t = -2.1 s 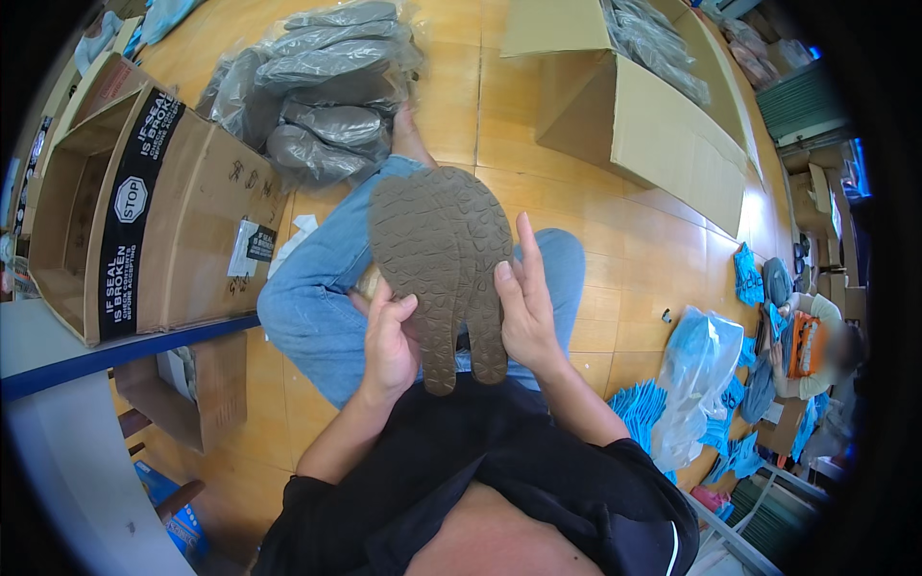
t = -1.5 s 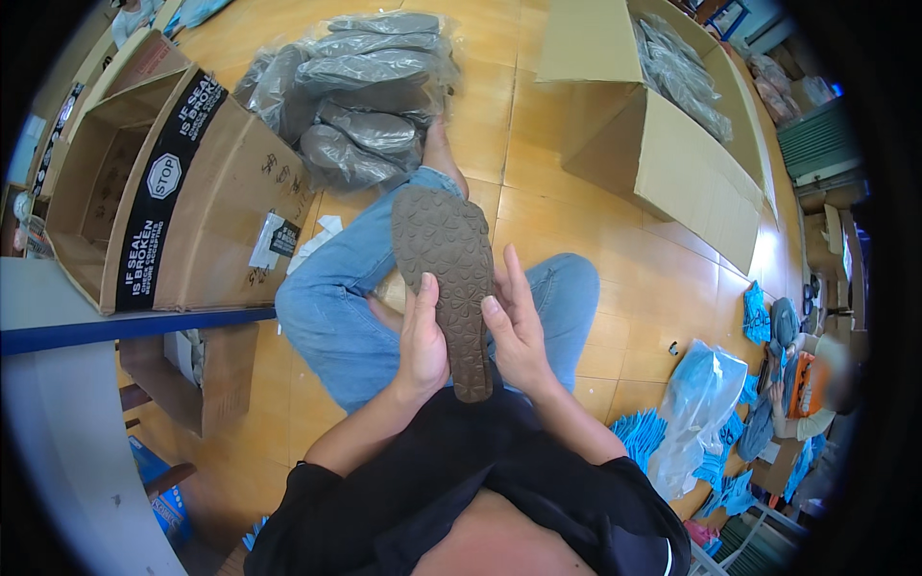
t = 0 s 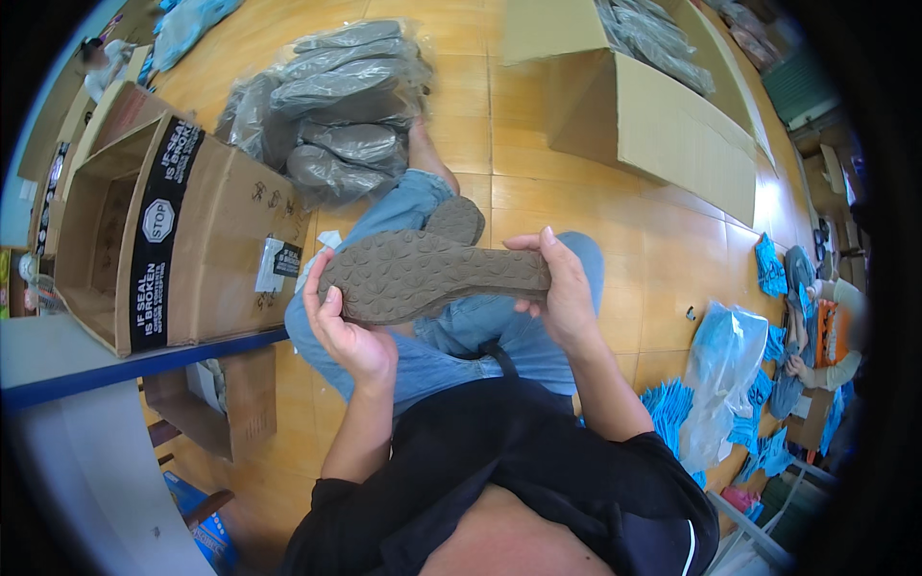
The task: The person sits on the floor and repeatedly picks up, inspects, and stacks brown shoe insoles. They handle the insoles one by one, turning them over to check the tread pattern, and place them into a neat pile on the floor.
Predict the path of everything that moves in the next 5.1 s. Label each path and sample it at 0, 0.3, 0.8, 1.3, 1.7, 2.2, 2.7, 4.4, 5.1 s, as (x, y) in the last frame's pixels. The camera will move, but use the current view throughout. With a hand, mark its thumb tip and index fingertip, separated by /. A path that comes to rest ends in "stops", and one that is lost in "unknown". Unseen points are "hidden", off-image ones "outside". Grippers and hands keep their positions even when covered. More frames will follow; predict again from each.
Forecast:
stack of brown insoles: (425, 276) (411, 282) (393, 237) (425, 240) (436, 244) (444, 253) (452, 267) (601, 192) (507, 248)
left hand: (325, 292)/(326, 253) (288, 294)/(322, 261) (372, 247)/(423, 232) (430, 264)/(434, 232) (397, 259)/(431, 251) (406, 263)/(439, 259) (428, 274)/(446, 268) (548, 203)/(543, 148) (467, 248)/(458, 208)
right hand: (549, 230)/(506, 248) (526, 258)/(500, 254) (487, 289)/(469, 268) (492, 281)/(476, 261) (509, 266)/(504, 247) (501, 277)/(492, 257) (501, 275)/(490, 263) (653, 249)/(649, 214) (573, 265)/(562, 237)

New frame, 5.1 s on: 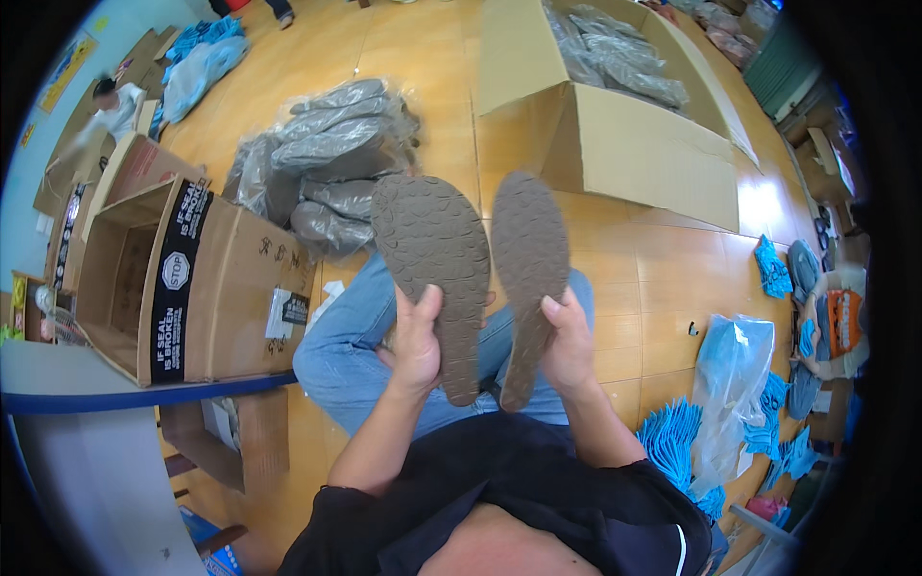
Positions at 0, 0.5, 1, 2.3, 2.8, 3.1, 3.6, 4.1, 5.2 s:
stack of brown insoles: (475, 281) (459, 286) (442, 285) (432, 308) (418, 316) (424, 312) (463, 305) (599, 270) hidden
single brown insole: hidden hidden hidden hidden hidden hidden hidden (468, 291) (347, 437)
left hand: (437, 284)/(431, 249) (407, 292)/(422, 263) (399, 297)/(396, 266) (394, 317)/(411, 300) (374, 322)/(394, 308) (383, 320)/(398, 301) (428, 304)/(431, 278) (458, 296)/(449, 291) (339, 442)/(338, 439)
right hand: (539, 291)/(528, 266) (506, 292)/(495, 270) (503, 287)/(495, 264) (480, 304)/(464, 289) (469, 312)/(444, 300) (473, 305)/(448, 291) (489, 293)/(464, 288) (604, 277)/(616, 253) (448, 281)/(471, 284)

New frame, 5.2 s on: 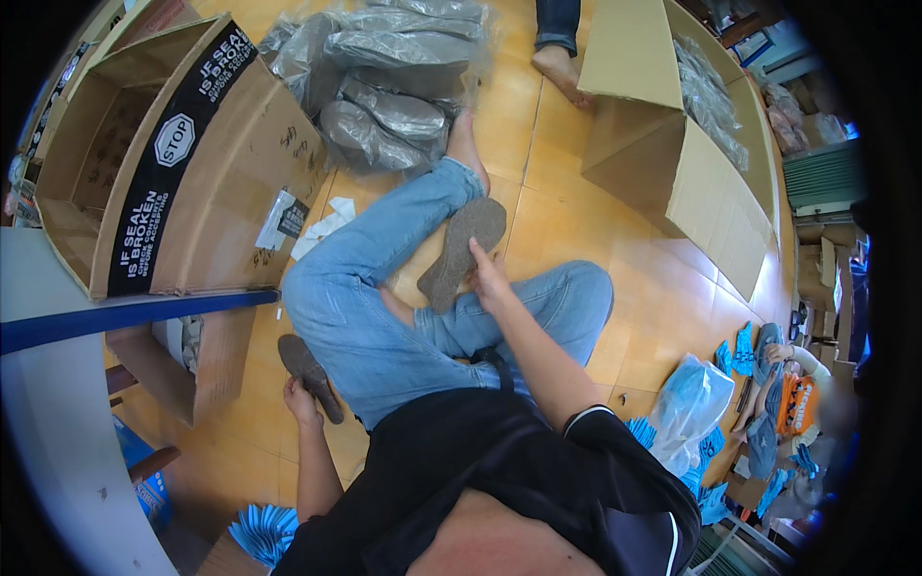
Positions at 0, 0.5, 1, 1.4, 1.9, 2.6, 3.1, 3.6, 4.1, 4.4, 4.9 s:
stack of brown insoles: (461, 252) (465, 251) (474, 257) (466, 241) (430, 290) (457, 289) (457, 289) (464, 291) (465, 290) (466, 294) (493, 285)
left hand: (299, 380)/(296, 375) (438, 253)/(420, 234) (476, 240)/(461, 236) (438, 236)/(442, 215) (399, 317)/(411, 263) (434, 316)/(412, 263) (433, 309)/(412, 260) (429, 313)/(416, 260) (429, 310)/(413, 264) (451, 314)/(418, 265) (468, 303)/(448, 256)
right hand: (471, 241)/(485, 249) (479, 243)/(473, 246) (489, 243)/(488, 246) (487, 250)/(497, 212) (459, 315)/(455, 264) (471, 313)/(479, 284) (478, 310)/(495, 251) (502, 292)/(505, 253) (547, 270)/(568, 224) (479, 312)/(494, 278) (514, 293)/(529, 270)

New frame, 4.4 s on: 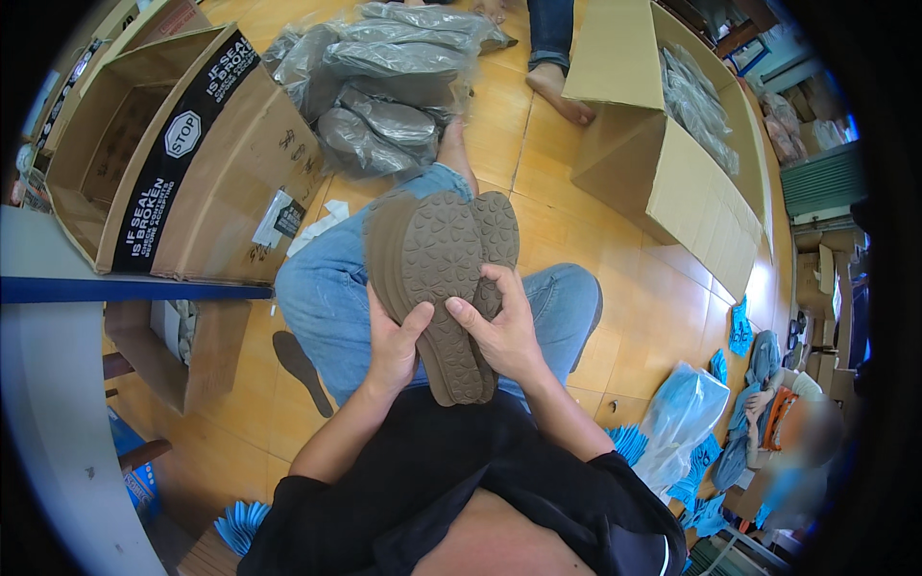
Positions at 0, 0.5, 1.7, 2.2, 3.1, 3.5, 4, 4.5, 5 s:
stack of brown insoles: (444, 285) (472, 278) (513, 251) (507, 299) (501, 311) (515, 326) (513, 288) (428, 256) (501, 299)
left hand: (428, 303)/(400, 258) (446, 294)/(430, 252) (509, 320)/(510, 268) (487, 381)/(495, 295) (512, 394)/(496, 284) (505, 403)/(494, 267) (491, 312)/(443, 231) (442, 251)/(405, 208) (509, 358)/(543, 338)
right hand: (455, 302)/(472, 272) (491, 286)/(508, 265) (528, 276)/(571, 220) (498, 320)/(542, 232) (487, 336)/(532, 236) (504, 347)/(534, 255) (520, 304)/(549, 261) (499, 326)/(510, 284) (522, 282)/(496, 278)

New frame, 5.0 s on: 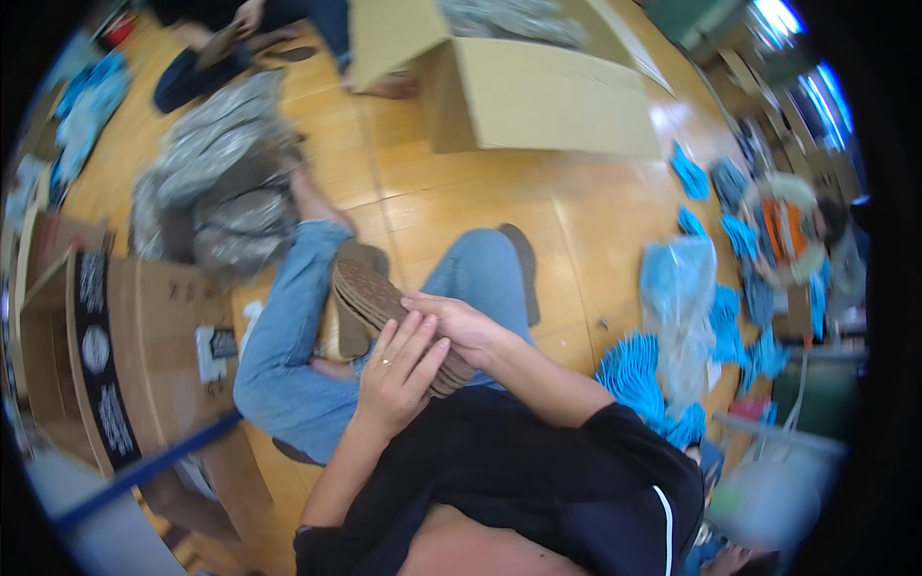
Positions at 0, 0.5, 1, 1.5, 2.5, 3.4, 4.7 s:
stack of brown insoles: (396, 320) (355, 284) (351, 292) (355, 295) (335, 254) (341, 275) (421, 245)
left hand: (434, 367)/(444, 338) (355, 321)/(337, 303) (338, 292)/(336, 294) (342, 301)/(343, 296) (330, 286)/(329, 256) (400, 301)/(387, 272) (395, 292)/(385, 253)
right hand: (408, 293)/(394, 297) (561, 271)/(570, 264) (559, 238)/(573, 223) (359, 311)/(370, 285) (376, 283)/(366, 253) (349, 316)/(346, 292) (477, 235)/(499, 194)

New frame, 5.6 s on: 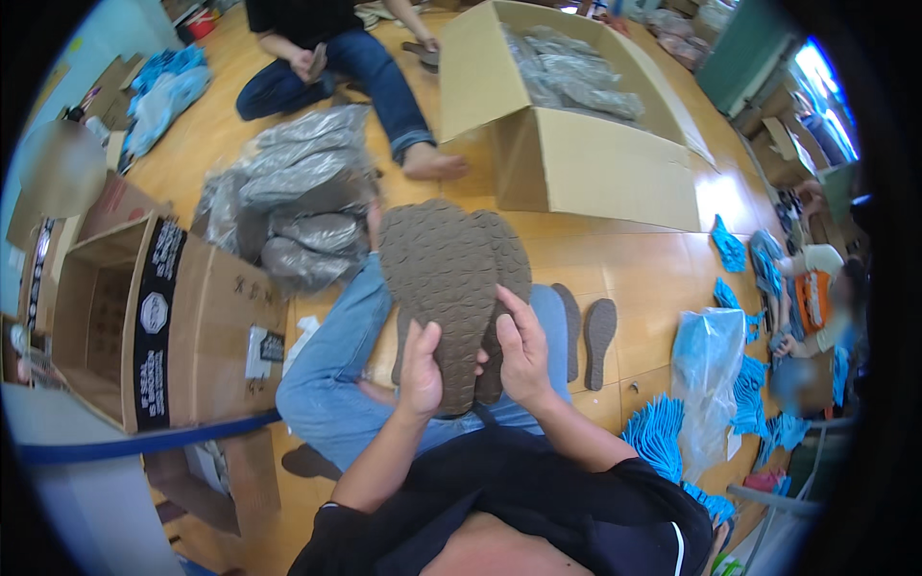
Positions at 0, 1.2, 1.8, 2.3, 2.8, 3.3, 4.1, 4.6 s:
stack of brown insoles: (454, 295) (459, 328) (582, 330) (607, 340) stops
stack of brown insoles: (402, 346) hidden (408, 327) (406, 326) (452, 313) (424, 318) (454, 308) (467, 307)
left hand: (431, 321)/(449, 300) (441, 335)/(425, 301) (406, 335)/(378, 323) (413, 344)/(398, 332) (460, 342)/(449, 304) (400, 343)/(400, 312) (405, 320)/(428, 294) (397, 316)/(427, 293)
right hand: (494, 317)/(489, 289) (476, 331)/(502, 292) (589, 321)/(603, 312) (586, 341)/(593, 331) (464, 326)/(487, 281) (453, 324)/(452, 288) (482, 298)/(496, 263) (507, 290)/(521, 259)

